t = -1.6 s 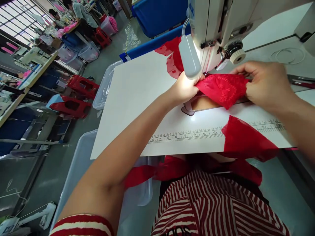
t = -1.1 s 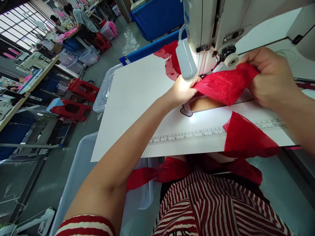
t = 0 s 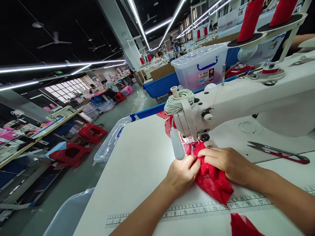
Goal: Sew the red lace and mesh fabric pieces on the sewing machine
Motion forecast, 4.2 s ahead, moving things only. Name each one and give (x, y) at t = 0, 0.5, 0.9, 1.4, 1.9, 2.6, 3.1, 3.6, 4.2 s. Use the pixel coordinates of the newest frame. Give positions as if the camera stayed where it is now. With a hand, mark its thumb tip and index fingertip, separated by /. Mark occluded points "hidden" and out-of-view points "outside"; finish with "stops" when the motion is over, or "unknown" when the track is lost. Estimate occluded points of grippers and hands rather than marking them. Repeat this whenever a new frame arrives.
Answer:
red lace fabric piece: (213, 177) (210, 158) (210, 155) (211, 172) (211, 173) (211, 173) (210, 172) stops
left hand: (193, 163)/(198, 164) (193, 156)/(187, 161) (197, 161)/(192, 161) (192, 161)/(194, 164) (191, 163)/(196, 158) (190, 163)/(195, 157) (187, 163)/(194, 156) (189, 162)/(193, 158) (189, 161)/(194, 156)
right hand: (211, 161)/(213, 171) (211, 154)/(217, 157) (212, 153)/(217, 154) (211, 157)/(214, 168) (211, 156)/(218, 168) (213, 157)/(217, 168) (211, 155)/(212, 164) (211, 154)/(212, 163) (209, 156)/(204, 161)

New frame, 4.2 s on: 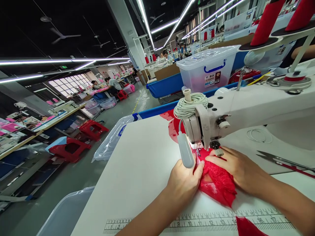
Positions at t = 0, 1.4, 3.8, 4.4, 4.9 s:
left hand: (196, 167)/(201, 162) (193, 169)/(201, 162) (199, 170)/(204, 171) (227, 207)/(208, 169) (225, 201)/(206, 166)
right hand: (217, 163)/(211, 168) (217, 160)/(219, 168) unknown

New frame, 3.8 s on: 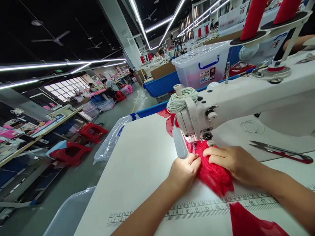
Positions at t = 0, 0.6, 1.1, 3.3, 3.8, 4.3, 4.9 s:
red lace fabric piece: (213, 172) (213, 169) (213, 167) (202, 152) (205, 157) stops
left hand: (194, 163)/(200, 163) (220, 193)/(203, 161) (218, 188)/(201, 158) (196, 159)/(197, 162) (193, 159)/(196, 164) (198, 168)/(200, 169) (219, 196)/(205, 163)

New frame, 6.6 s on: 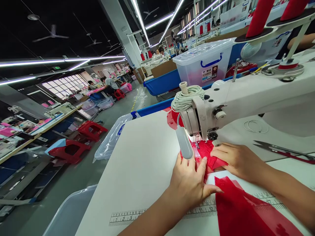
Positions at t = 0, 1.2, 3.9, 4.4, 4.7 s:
red lace fabric piece: (207, 156) (200, 147) (199, 148) (198, 146) (197, 145)
red mesh fabric piece: (246, 211) (242, 207) (242, 203) (240, 200) (238, 200)
left hand: (228, 194)/(205, 158) (200, 156)/(204, 155) (230, 192)/(205, 155) stops
right hand: (213, 159)/(215, 160) (208, 152)/(212, 159) unknown

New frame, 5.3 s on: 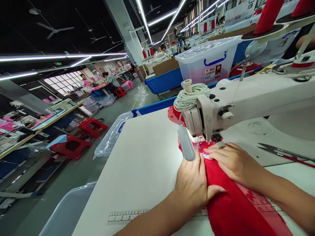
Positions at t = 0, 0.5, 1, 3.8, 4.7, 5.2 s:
red lace fabric piece: (198, 146) (196, 146) (195, 143) (178, 134) stops
red mesh fabric piece: (241, 205) (238, 203) (237, 203) (236, 197) (236, 197) (235, 194)
left hand: (235, 196)/(208, 154) (232, 190)/(206, 157) (221, 180)/(205, 157) (164, 160)/(165, 151) (184, 191)/(191, 179) (221, 207)/(214, 212)

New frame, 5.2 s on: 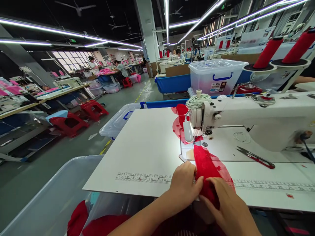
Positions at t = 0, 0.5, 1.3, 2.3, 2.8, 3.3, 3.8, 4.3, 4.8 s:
red mesh fabric piece: (211, 172) (221, 171) (209, 172) (206, 183) (210, 180) (211, 178) (208, 180) (206, 175) (204, 173)
left hand: (200, 178)/(195, 179) (216, 195)/(220, 192) (203, 163)/(205, 162) (207, 157)/(197, 165) (205, 165)/(199, 157) (196, 166)/(195, 157) (198, 163)/(193, 160) (185, 159)/(191, 157) (189, 152)/(193, 155)
right hand: (205, 193)/(205, 183) (225, 171)/(222, 168) (221, 167)/(204, 168) (210, 167)/(211, 166) (207, 153)/(205, 146) (210, 161)/(200, 156) (206, 164)/(196, 158) (200, 154)/(195, 157) (204, 158)/(195, 150)

